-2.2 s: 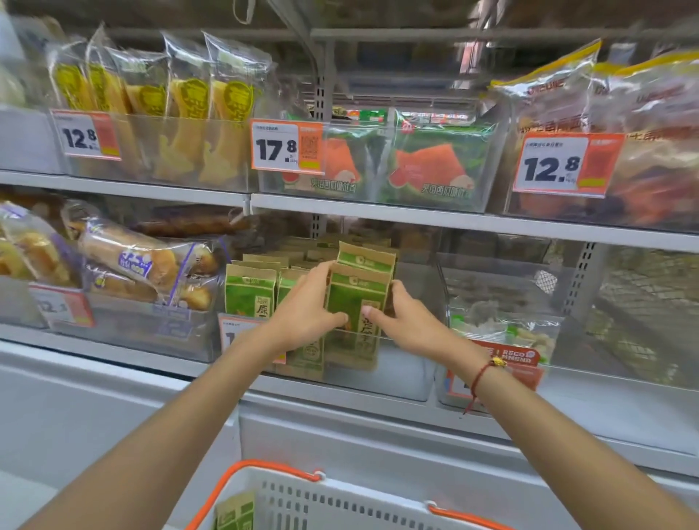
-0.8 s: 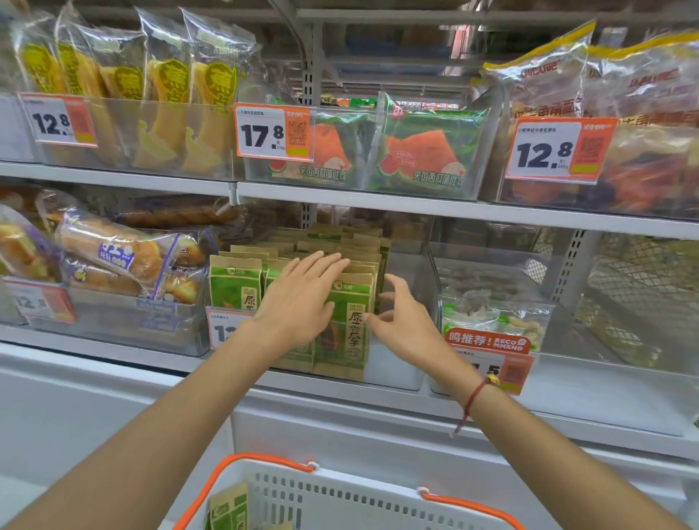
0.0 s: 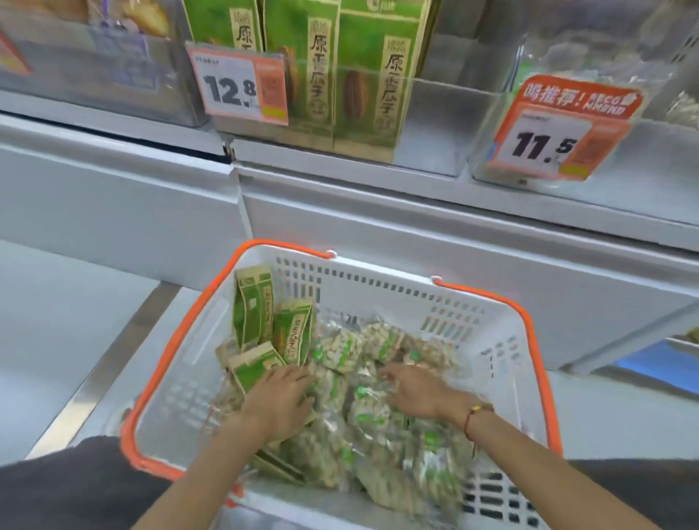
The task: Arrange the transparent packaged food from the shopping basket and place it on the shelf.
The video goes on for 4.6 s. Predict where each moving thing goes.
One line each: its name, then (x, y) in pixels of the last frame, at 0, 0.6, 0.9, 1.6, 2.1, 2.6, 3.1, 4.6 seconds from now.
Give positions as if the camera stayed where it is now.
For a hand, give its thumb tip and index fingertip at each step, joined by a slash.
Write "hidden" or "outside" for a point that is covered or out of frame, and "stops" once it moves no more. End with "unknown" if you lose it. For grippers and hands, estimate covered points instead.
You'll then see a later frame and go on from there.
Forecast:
clear peanut packets: (339, 350) (334, 343) (331, 341) (305, 322) (368, 337) (496, 204) outside (659, 137)
left hand: (314, 391)/(320, 370) (323, 352)/(307, 330) (327, 346)/(320, 332) (303, 318)/(298, 315) (378, 353)/(350, 310) (506, 241)/(506, 162) (629, 63)/(619, 2) (515, 155)/(527, 71)
right hand: (383, 394)/(379, 369) (352, 339)/(353, 331) (348, 358)/(351, 340) (375, 364)/(358, 349) (356, 312)/(353, 288) (502, 225)/(493, 156) outside (633, 153)/(614, 127)

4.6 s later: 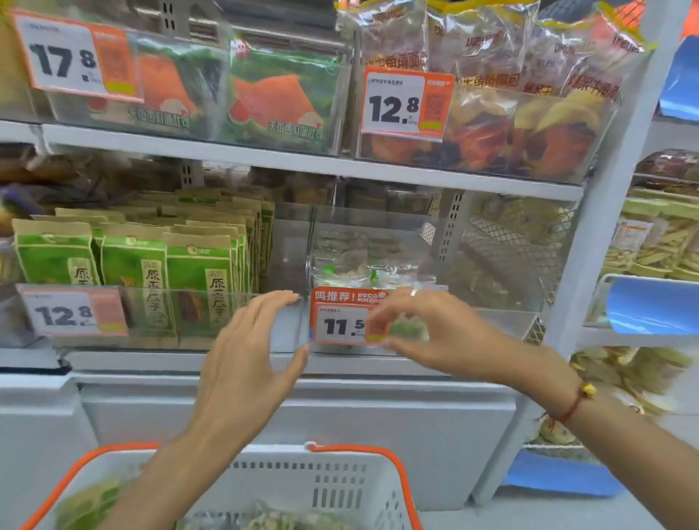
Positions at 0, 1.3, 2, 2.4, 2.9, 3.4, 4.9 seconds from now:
clear peanut packet: hidden (303, 482) (426, 242) (411, 302) (412, 309) (409, 310) hidden
left hand: (309, 348)/(299, 293) (309, 481)/(302, 466) (425, 249)/(418, 228) (408, 275)/(410, 265) (402, 279)/(401, 278) (392, 288)/(395, 276) outside
right hand: (380, 340)/(364, 323) (319, 456)/(307, 435) (439, 248)/(442, 226) (424, 287)/(419, 276) (414, 287)/(407, 284) (415, 299)/(407, 281) outside

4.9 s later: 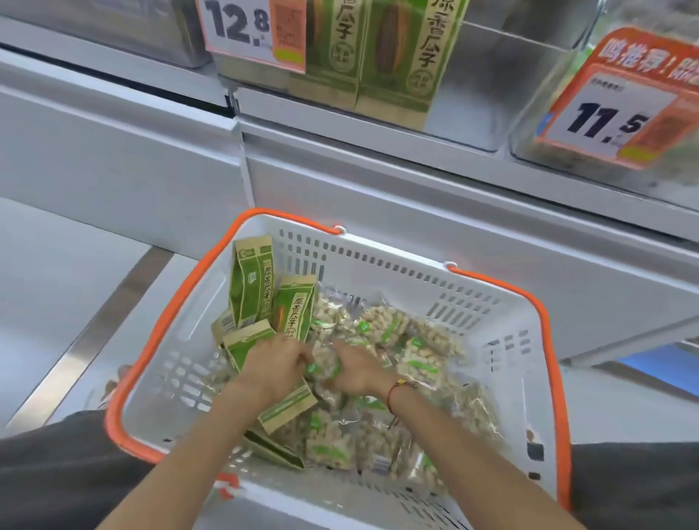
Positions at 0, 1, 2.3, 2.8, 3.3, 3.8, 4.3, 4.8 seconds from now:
clear peanut packets: (323, 366) (303, 311) (588, 180) outside outside outside outside outside
left hand: (304, 356)/(318, 359) (291, 288)/(295, 302) (559, 232)/(575, 149) outside outside outside outside outside
right hand: (320, 383)/(325, 347) (386, 322)/(383, 301) (622, 210)/outside outside outside outside outside outside

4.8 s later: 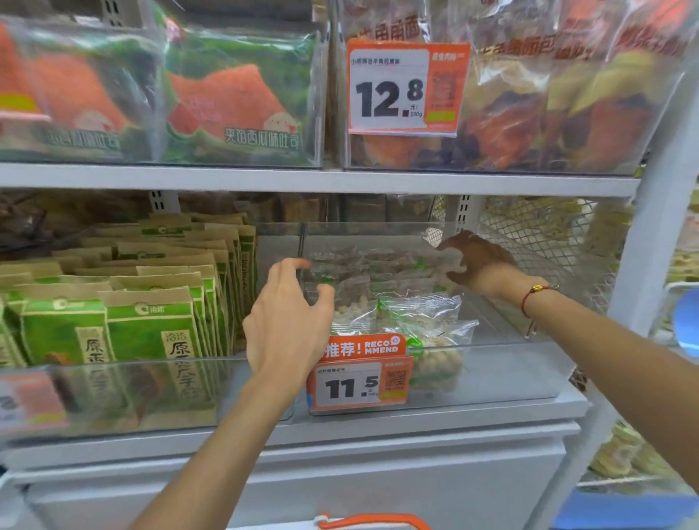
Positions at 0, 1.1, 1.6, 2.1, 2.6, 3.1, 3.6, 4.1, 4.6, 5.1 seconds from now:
clear peanut packets: hidden outside outside outside outside outside outside outside outside (467, 341)
left hand: (322, 279)/(306, 258) outside outside outside outside outside outside outside outside/(271, 510) (414, 397)/(375, 293)
right hand: (443, 274)/(436, 248) outside outside outside outside outside outside outside outside/(277, 449) (484, 369)/(484, 299)

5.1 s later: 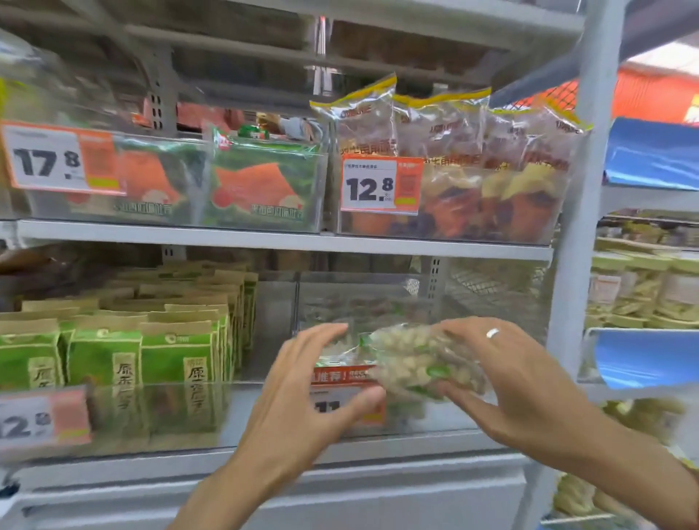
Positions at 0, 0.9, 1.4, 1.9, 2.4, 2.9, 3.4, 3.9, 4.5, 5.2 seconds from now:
clear peanut packets: (421, 361) (422, 320) (423, 320) (425, 321) hidden hidden hidden hidden hidden hidden
left hand: (382, 396)/(357, 325) (315, 324)/(302, 304) (314, 324)/(301, 304) (313, 323)/(300, 304) (301, 428)/(304, 409) outside outside outside outside outside
right hand: (431, 379)/(432, 331) (415, 336)/(409, 304) (424, 333)/(412, 304) (431, 327)/(416, 301) (376, 445)/(355, 427) outside outside outside outside outside

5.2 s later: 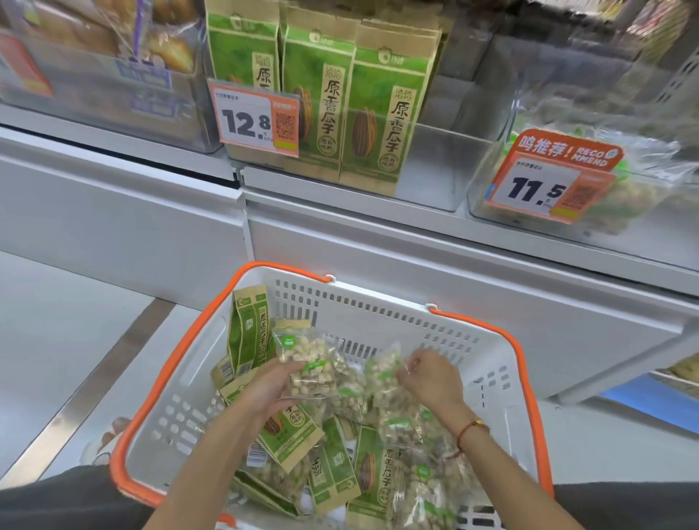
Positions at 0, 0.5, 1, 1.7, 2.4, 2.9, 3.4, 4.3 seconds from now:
clear peanut packets: (307, 364) (374, 304) (618, 211) outside (685, 163) (690, 180) stops
clear peanut packets: hidden hidden hidden hidden hidden hidden (405, 410) (372, 390)
left hand: (308, 362)/(296, 355) (392, 307)/(351, 278) (641, 237)/(613, 163) (595, 154)/(536, 47) (591, 159)/(534, 56) (494, 256)/(510, 232) (330, 436)/(323, 393) (371, 381)/(355, 383)
right hand: (399, 366)/(403, 371) (390, 320)/(404, 311) (603, 244)/(602, 142) outside (671, 171)/(657, 135) (588, 296)/(559, 271) (440, 453)/(423, 414) (398, 374)/(394, 372)

